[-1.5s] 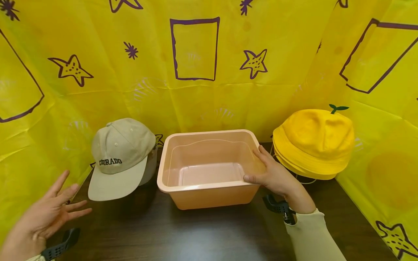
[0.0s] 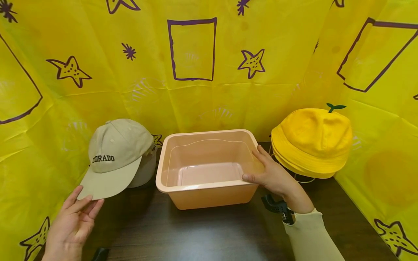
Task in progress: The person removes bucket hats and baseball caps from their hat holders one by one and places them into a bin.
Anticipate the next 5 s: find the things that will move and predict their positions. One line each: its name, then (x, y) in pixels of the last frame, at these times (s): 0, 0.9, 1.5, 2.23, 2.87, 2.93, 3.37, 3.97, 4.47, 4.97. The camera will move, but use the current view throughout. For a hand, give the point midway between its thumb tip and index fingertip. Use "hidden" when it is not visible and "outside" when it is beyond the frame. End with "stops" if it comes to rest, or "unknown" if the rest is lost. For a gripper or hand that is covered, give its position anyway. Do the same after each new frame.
beige baseball cap with COLORADO lettering: (116, 154) (108, 141) (110, 121) (166, 138) (197, 162) (199, 165) (206, 174) (215, 175) (222, 173) (223, 174)
left hand: (80, 192) (65, 174) (61, 156) (108, 147) (157, 149) (162, 149) (176, 163) (199, 184) (214, 190) (221, 191)

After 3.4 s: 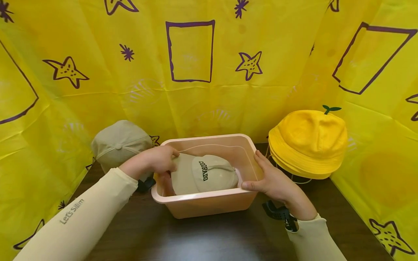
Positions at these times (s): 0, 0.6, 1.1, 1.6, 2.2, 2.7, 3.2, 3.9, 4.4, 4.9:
beige baseball cap with COLORADO lettering: (204, 175) (213, 176) (220, 175) (221, 175) (220, 175) (222, 175) (216, 177) (207, 180) stops
left hand: (173, 164) (197, 185) (212, 191) (219, 192) (226, 196) (226, 193) unknown

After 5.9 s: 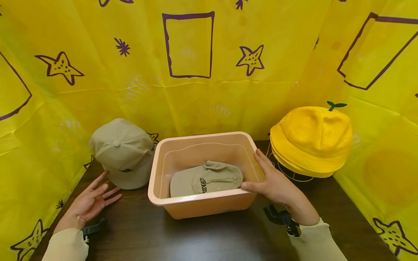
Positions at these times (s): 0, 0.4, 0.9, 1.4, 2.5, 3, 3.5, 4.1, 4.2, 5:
beige baseball cap with R logo: (123, 152) (120, 158) (117, 164) (115, 168) (108, 153) (110, 132) (123, 136) (142, 142) (148, 147) (185, 170)
left hand: (101, 178) (92, 184) (85, 190) (81, 193) (56, 177) (56, 154) unknown

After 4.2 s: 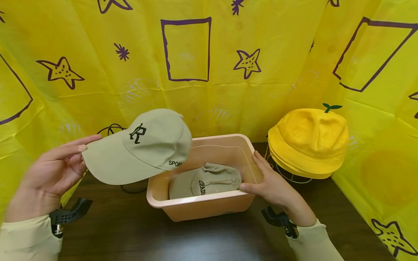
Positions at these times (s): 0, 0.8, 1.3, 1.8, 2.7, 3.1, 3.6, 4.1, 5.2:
beige baseball cap with R logo: (144, 146) (179, 168) (191, 174) (197, 174) (208, 174) (215, 175) (218, 175) (218, 177) (203, 182)
left hand: (86, 142) (137, 150) (159, 156) unknown

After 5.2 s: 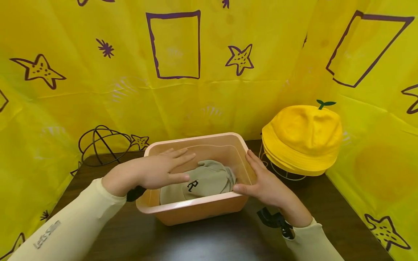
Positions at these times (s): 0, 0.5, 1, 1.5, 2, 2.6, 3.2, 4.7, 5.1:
yellow bucket hat with green sprout: (304, 137) (304, 137) (304, 137) (304, 137) (304, 137) (304, 137) (304, 137) (318, 115) (322, 87)
left hand: (190, 167) (138, 172) (138, 184) (142, 186) (145, 189) (145, 188) unknown

